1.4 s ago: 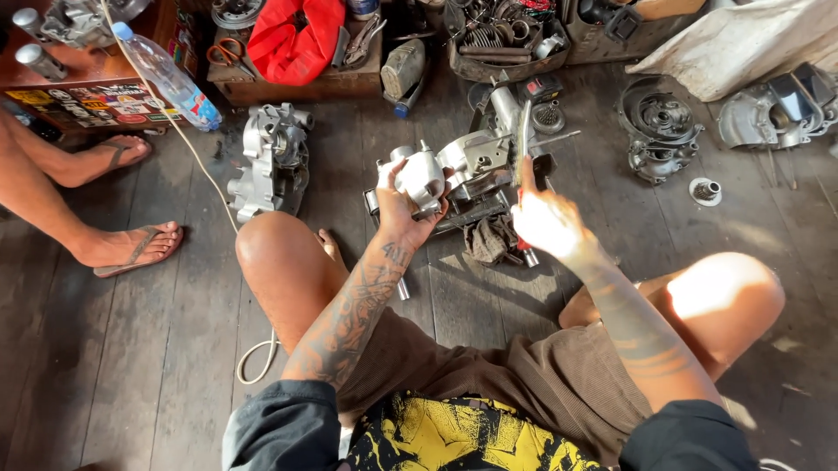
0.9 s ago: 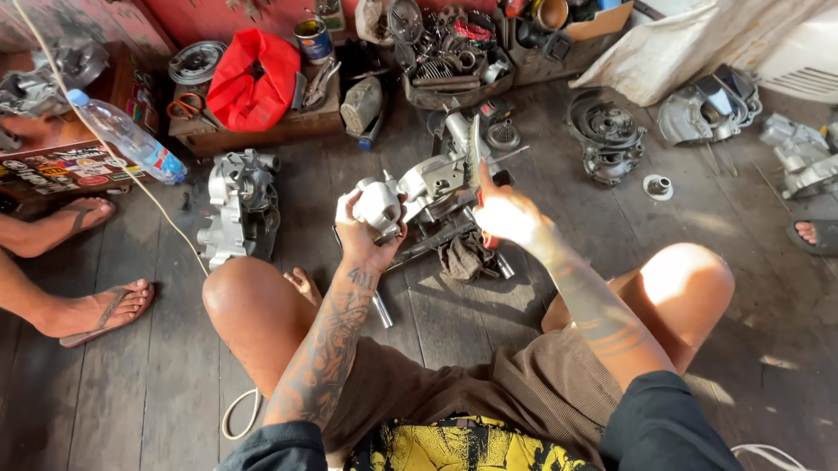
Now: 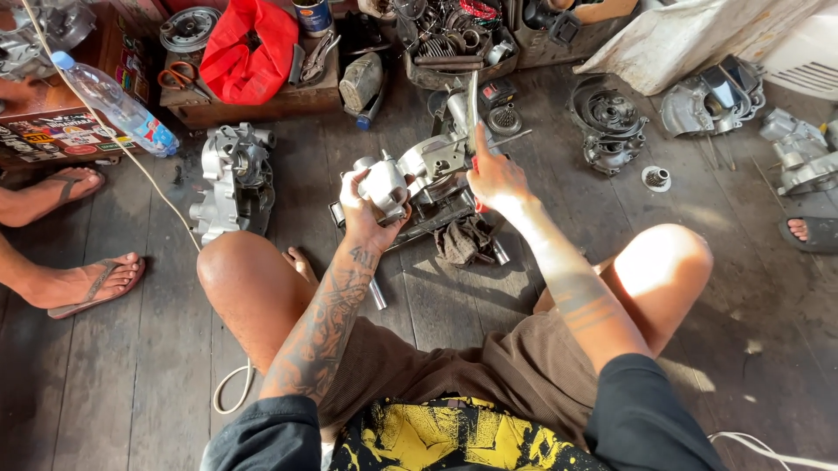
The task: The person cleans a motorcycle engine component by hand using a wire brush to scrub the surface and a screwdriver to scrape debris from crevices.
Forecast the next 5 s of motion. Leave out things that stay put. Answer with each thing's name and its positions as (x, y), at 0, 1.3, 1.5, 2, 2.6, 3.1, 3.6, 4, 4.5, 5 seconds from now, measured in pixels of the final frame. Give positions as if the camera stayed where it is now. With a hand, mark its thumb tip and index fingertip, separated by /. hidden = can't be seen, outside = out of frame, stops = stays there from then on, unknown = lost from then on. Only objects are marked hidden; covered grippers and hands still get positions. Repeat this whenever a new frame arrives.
small rounded silver engine cover: (384, 188) (370, 187) (362, 188) (370, 186) (377, 184) (381, 186) (395, 193) stops
wire brush with red handle: (474, 136) (480, 138) (479, 172) (477, 165) (477, 165) (476, 149) (479, 144) (473, 138) (475, 161) (482, 155)
left hand: (361, 172)/(389, 174) (339, 159)/(375, 166) (333, 162)/(369, 168) (345, 159)/(367, 167) (354, 159)/(383, 168) (362, 158)/(386, 169) (378, 162)/(401, 176) (380, 162)/(401, 177) (372, 166)/(396, 176) (372, 170)/(391, 179)
right hand: (471, 174)/(480, 132) (475, 175)/(484, 134) (479, 207)/(477, 166) (477, 203)/(479, 159) (477, 200)/(480, 161) (485, 186)/(478, 145) (474, 181)/(480, 138) (473, 175)/(474, 132) (481, 196)/(476, 151) (480, 191)/(487, 150)

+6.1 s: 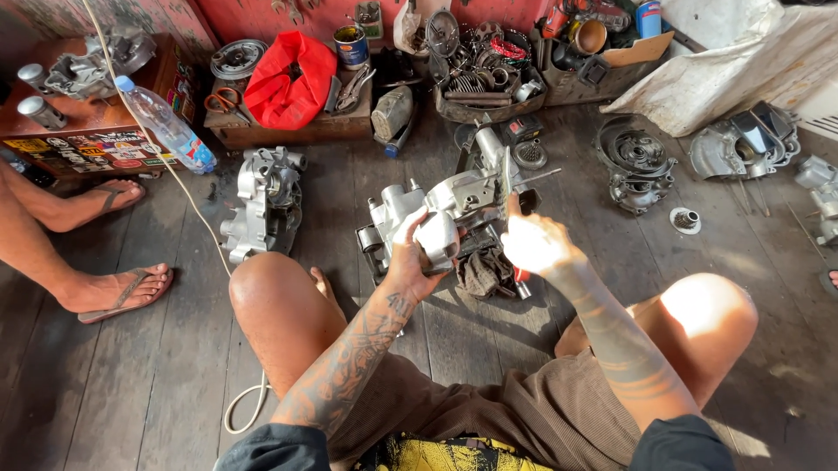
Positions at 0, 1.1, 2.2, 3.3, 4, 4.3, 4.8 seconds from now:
wire brush with red handle: (512, 208) (512, 190) (499, 174) (508, 201) (506, 187) (510, 197) (512, 211)
right hand: (502, 229)/(511, 191) (508, 220)/(516, 185) (492, 211)/(504, 171) (503, 244)/(509, 203) (505, 217)/(513, 177) (510, 234)/(511, 192) (517, 242)/(519, 202)

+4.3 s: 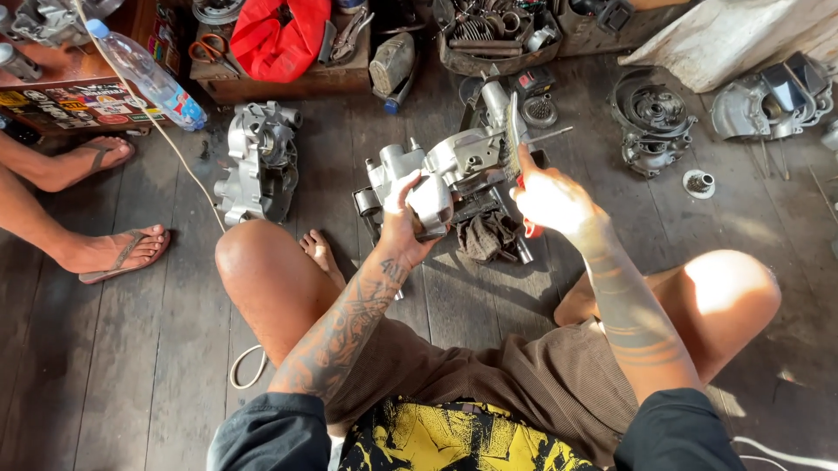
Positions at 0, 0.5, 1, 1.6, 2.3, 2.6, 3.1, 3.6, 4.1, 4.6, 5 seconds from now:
small rounded silver engine cover: (431, 204) (436, 207) (433, 205) (441, 209) (470, 208) (447, 214) (452, 215) (442, 209) (435, 205) (427, 202) (421, 200)
wire brush with red handle: (520, 158) (522, 174) (521, 168) (514, 173) (544, 136) (508, 155) (511, 149) (504, 152) (517, 152) (514, 163) (548, 97)
left hand: (419, 170)/(441, 182) (425, 174)/(444, 187) (423, 170)/(443, 184) (432, 175)/(449, 188) (451, 188)/(462, 198) (444, 183)/(458, 184) (452, 186)/(460, 190) (445, 182)/(447, 185) (427, 174)/(446, 188) (419, 169)/(436, 183) (406, 179)/(410, 174)
right hand: (518, 199)/(522, 153) (526, 208)/(530, 165) (516, 208)/(525, 162) (512, 212)/(519, 166) (526, 174)/(548, 132) (498, 193)/(509, 155) (499, 176)/(510, 149) (500, 199)/(507, 153) (503, 181)/(515, 142) (514, 198)/(515, 157) (541, 118)/(547, 84)

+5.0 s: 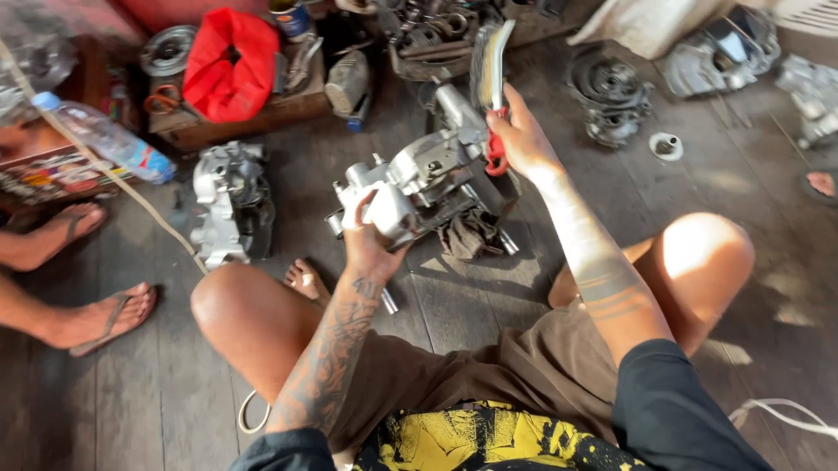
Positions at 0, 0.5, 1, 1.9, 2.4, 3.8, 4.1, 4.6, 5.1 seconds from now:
small rounded silver engine cover: (392, 213) (406, 221) (376, 195) (414, 212) (417, 224) (438, 248) (439, 250) (435, 248) (424, 240)
wire brush with red handle: (494, 94) (497, 66) (506, 64) (456, 173) (451, 178) (465, 196) (461, 205) (469, 203) (450, 254)
left hand: (372, 197)/(377, 191) (389, 209)/(409, 199) (348, 176)/(380, 158) (389, 181)/(404, 192) (382, 200)/(417, 203) (412, 215)/(445, 229) (416, 220)/(446, 236) (410, 220)/(444, 232) (399, 219)/(430, 226)
right hand: (490, 115)/(490, 82) (502, 128)/(493, 100) (535, 116)/(520, 97) (464, 143)/(475, 148) (465, 148)/(478, 157) (472, 165)/(479, 169) (466, 173)/(478, 178) (472, 171)/(483, 174) (446, 214)/(449, 211)

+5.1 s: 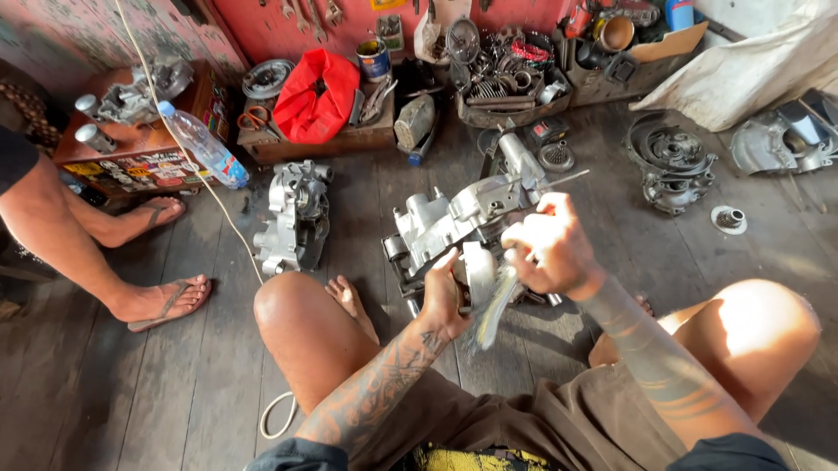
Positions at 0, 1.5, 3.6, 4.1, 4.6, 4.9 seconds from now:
wire brush with red handle: (504, 290) (553, 237) (539, 259) (532, 254) (577, 211) (572, 216)
right hand: (506, 251)/(509, 249) (572, 219)/(577, 226) (541, 234)/(540, 229) (537, 229)/(536, 216) (577, 249)/(576, 236) (601, 273)/(600, 260)

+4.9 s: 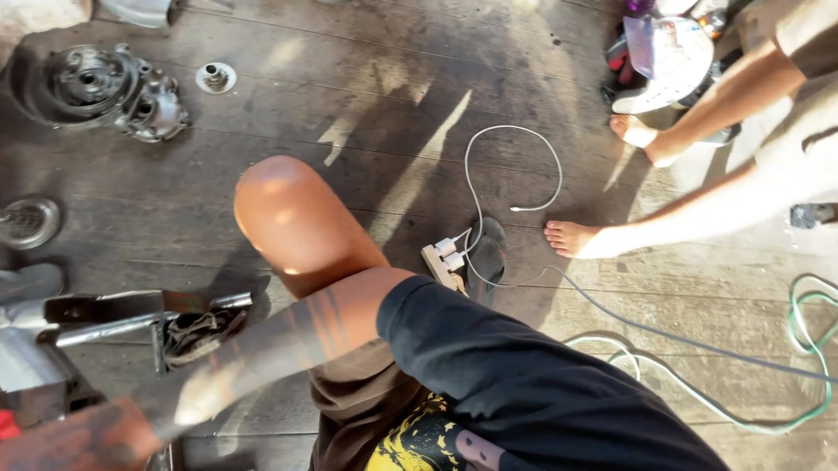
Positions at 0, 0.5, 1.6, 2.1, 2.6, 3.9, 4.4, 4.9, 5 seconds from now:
small rounded silver engine cover: hidden hidden outside outside outside outside outside (85, 467) (92, 466)
wire brush with red handle: (7, 425) (51, 459) outside outside outside outside outside outside outside
left hand: (144, 349)/(163, 340) (73, 447)/(100, 434) outside outside outside outside outside outside outside
right hand: (151, 372)/(135, 361) outside outside outside outside outside outside outside outside

